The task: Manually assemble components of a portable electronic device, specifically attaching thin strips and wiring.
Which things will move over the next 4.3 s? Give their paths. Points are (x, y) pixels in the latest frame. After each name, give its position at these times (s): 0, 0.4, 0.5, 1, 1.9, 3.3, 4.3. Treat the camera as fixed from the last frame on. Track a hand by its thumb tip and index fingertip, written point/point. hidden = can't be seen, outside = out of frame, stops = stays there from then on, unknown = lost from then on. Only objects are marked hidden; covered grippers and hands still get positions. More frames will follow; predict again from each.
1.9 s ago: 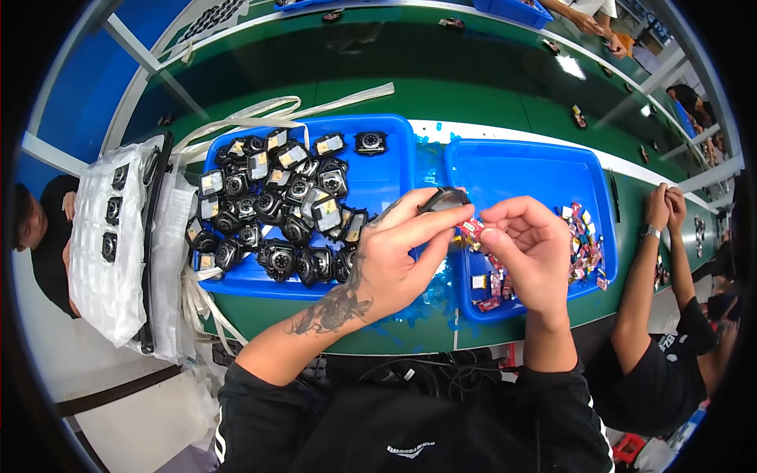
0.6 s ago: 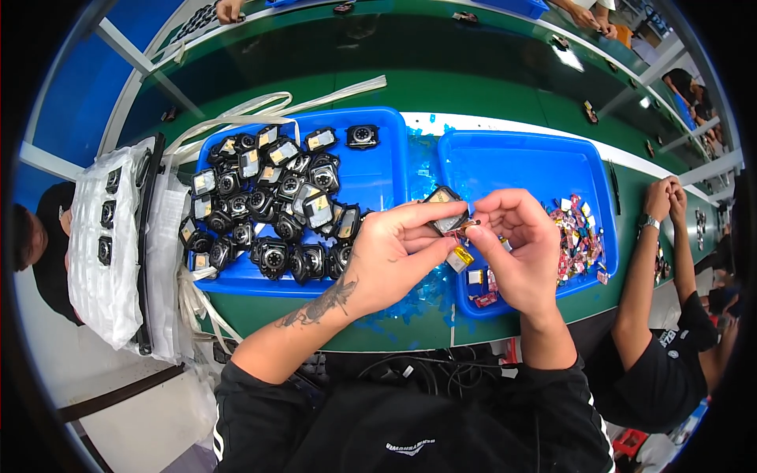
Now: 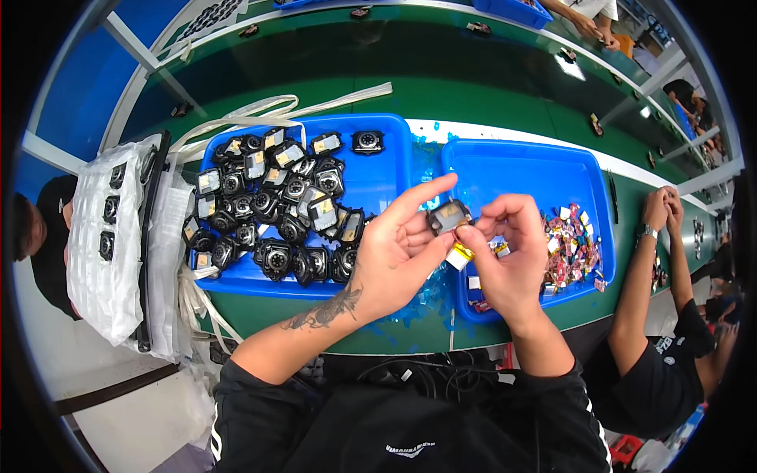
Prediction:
black smartwatch case: (448, 216) (440, 130) (466, 80) (505, 93) stops
red circuit board with battery: (461, 245) (435, 148) (459, 89) (498, 85) stops
black smartwatch case: hidden hidden hidden (320, 182) (421, 190) (422, 214) (410, 178)
red circuit board with battery: hidden hidden hidden hidden hidden (442, 261) (483, 192)
left hand: (447, 242)/(452, 181) (394, 200)/(389, 181) (335, 207)/(328, 183) (320, 195)/(316, 184) (440, 229)/(454, 217) (449, 243)/(453, 239) (409, 200)/(401, 145)
right hand: (462, 229)/(483, 208) (475, 147)/(480, 113) (468, 98)/(479, 79) (503, 95)/(503, 82) (482, 254)/(464, 230) (461, 233)/(450, 217) (502, 204)/(505, 189)

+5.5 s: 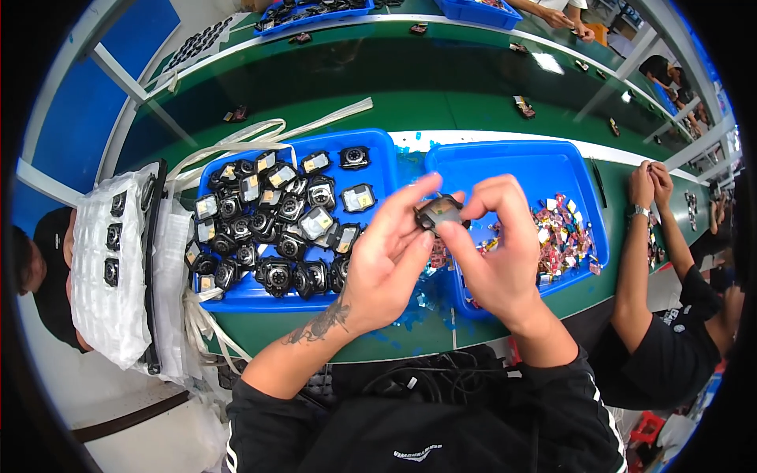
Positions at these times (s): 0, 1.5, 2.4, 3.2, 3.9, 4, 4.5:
black smartwatch case: (439, 213) (442, 227) (453, 100) (495, 115) stops
red circuit board with battery: (440, 251) (450, 244) (441, 100) (488, 111) stops
black smartwatch case: hidden hidden hidden (385, 189) (418, 214) (435, 237) (429, 240)
red circuit board with battery: hidden hidden hidden (498, 251) (465, 241) (465, 254) (467, 275)
left hand: (428, 236)/(433, 175) (441, 254)/(457, 212) (360, 204)/(355, 177) (386, 188)/(388, 161) (447, 256)/(453, 224) (459, 274)/(464, 246) (452, 278)/(450, 265)
right hand: (436, 230)/(465, 215) (459, 239)/(470, 219) (449, 112)/(460, 95) (509, 257)/(504, 245) (510, 248)/(510, 242) (491, 254)/(492, 249) (477, 265)/(474, 263)

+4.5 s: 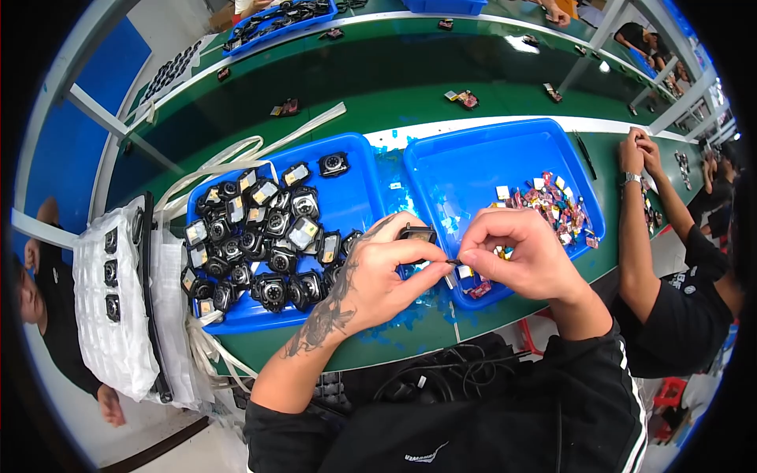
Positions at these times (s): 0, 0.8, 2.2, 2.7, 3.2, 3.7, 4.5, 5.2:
black smartwatch case: (416, 236) (380, 220) (408, 197) (415, 202) (403, 193) (398, 193) (404, 220) (415, 229)
red circuit board with battery: (459, 267) (430, 242) (427, 240) (425, 246) (405, 230) (415, 231) (429, 238) (440, 252)
left hand: (445, 272)/(440, 259) (416, 229)/(413, 219) (410, 227)/(414, 182) (412, 231)/(417, 186) (388, 203)/(393, 162) (398, 214)/(410, 182) (415, 239)/(421, 221) (425, 253)/(429, 238)
right hand: (467, 256)/(464, 254) (436, 226)/(447, 221) (418, 212)/(420, 204) (422, 214)/(436, 209) (430, 221)/(458, 189) (434, 235)/(439, 190) (461, 230)/(456, 213) (446, 231)/(455, 233)

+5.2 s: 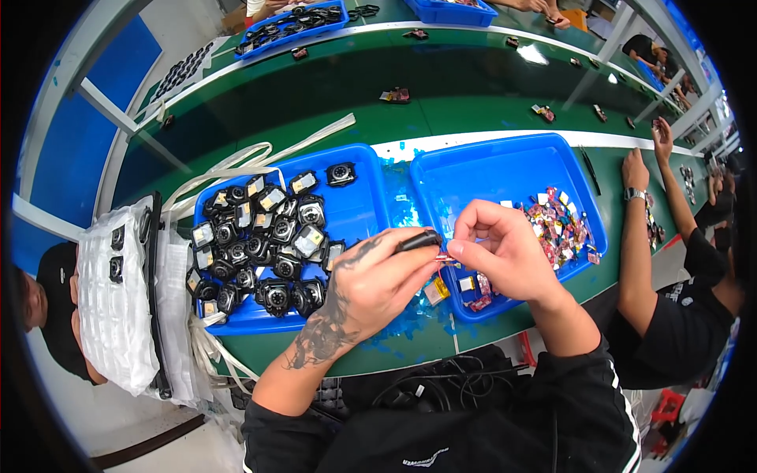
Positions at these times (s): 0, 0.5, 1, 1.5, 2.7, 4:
black smartwatch case: (418, 242) (431, 247) (427, 228) (423, 247) (432, 109) (489, 119)
red circuit board with battery: (441, 265) (447, 257) (432, 252) (415, 251) (420, 106) (482, 115)
left hand: (426, 265)/(431, 251) (440, 272)/(436, 262) (433, 265)/(441, 224) (431, 256)/(437, 211) (353, 206)/(346, 183) (372, 211)/(366, 185)
right hand: (448, 245)/(456, 247) (462, 254)/(466, 247) (448, 247)/(461, 227) (442, 242)/(459, 227) (433, 117)/(441, 95) (491, 275)/(485, 255)

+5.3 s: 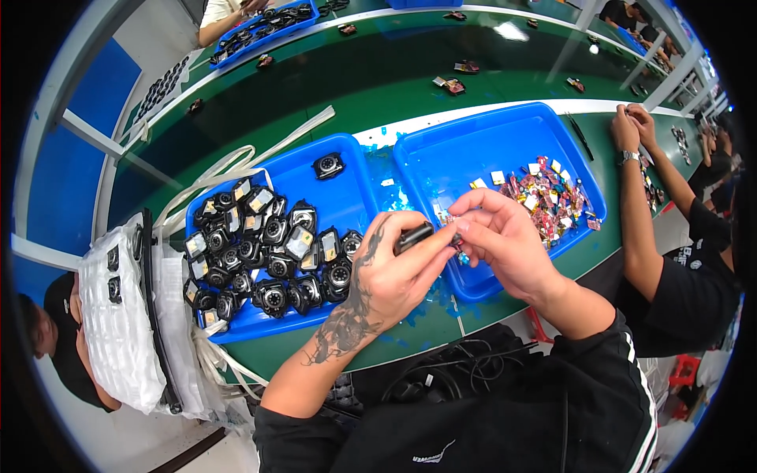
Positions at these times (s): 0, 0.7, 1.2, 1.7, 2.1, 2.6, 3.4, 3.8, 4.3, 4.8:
black smartwatch case: (413, 238) (399, 225) (398, 233) (397, 230) (392, 230) (401, 232) (404, 232) (405, 256) (373, 222) (361, 217)
red circuit board with battery: (457, 241) (444, 239) (442, 244) (449, 240) (438, 245) (447, 248) (449, 244) (437, 239) (415, 220) (456, 248)
left hand: (444, 252)/(449, 225) (438, 249)/(438, 224) (436, 253)/(441, 235) (435, 253)/(440, 232) (436, 253)/(435, 235) (441, 244)/(436, 232) (443, 258)/(435, 246) (423, 249)/(424, 245) (413, 225)/(409, 211) (362, 208)/(345, 193)
right hand: (459, 223)/(451, 211) (455, 222)/(445, 218) (454, 230)/(446, 224) (459, 228)/(462, 225) (451, 235)/(454, 235) (506, 200)/(508, 184) (445, 226)/(450, 243) (422, 203)/(430, 225) (426, 209)/(413, 205) (450, 237)/(443, 225)

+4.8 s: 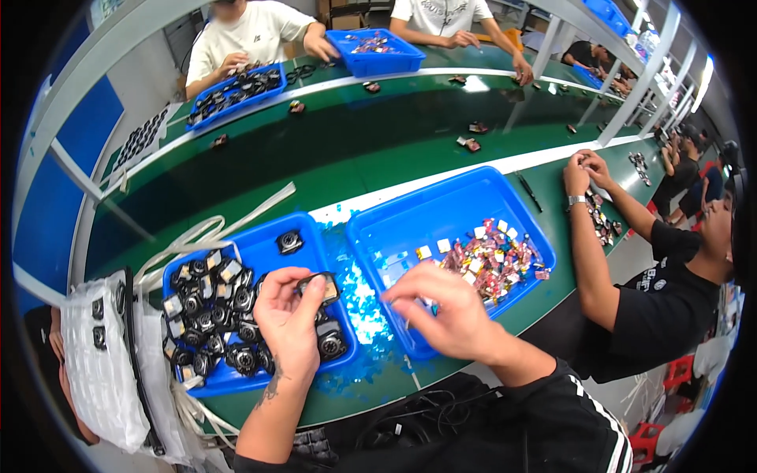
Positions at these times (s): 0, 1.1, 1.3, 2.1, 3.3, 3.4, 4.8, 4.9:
black smartwatch case: (321, 290) (380, 286) (380, 285) (364, 279) (385, 287) (385, 288) (374, 166) (388, 164)
red circuit board with battery: (402, 315) (380, 321) (381, 318) (384, 303) (371, 302) (372, 303) (363, 164) (378, 163)
left hand: (320, 282)/(305, 269) (375, 308)/(373, 271) (375, 310)/(373, 270) (354, 300)/(339, 261) (381, 310)/(382, 278) (381, 310)/(381, 278) (277, 312)/(261, 300) (285, 303)/(275, 296)
right hand: (397, 305)/(389, 296) (385, 300)/(382, 292) (384, 299)/(382, 289) (396, 315)/(394, 284) (393, 301)/(403, 282) (393, 300)/(404, 282) (371, 171)/(382, 151) (398, 157)/(404, 137)

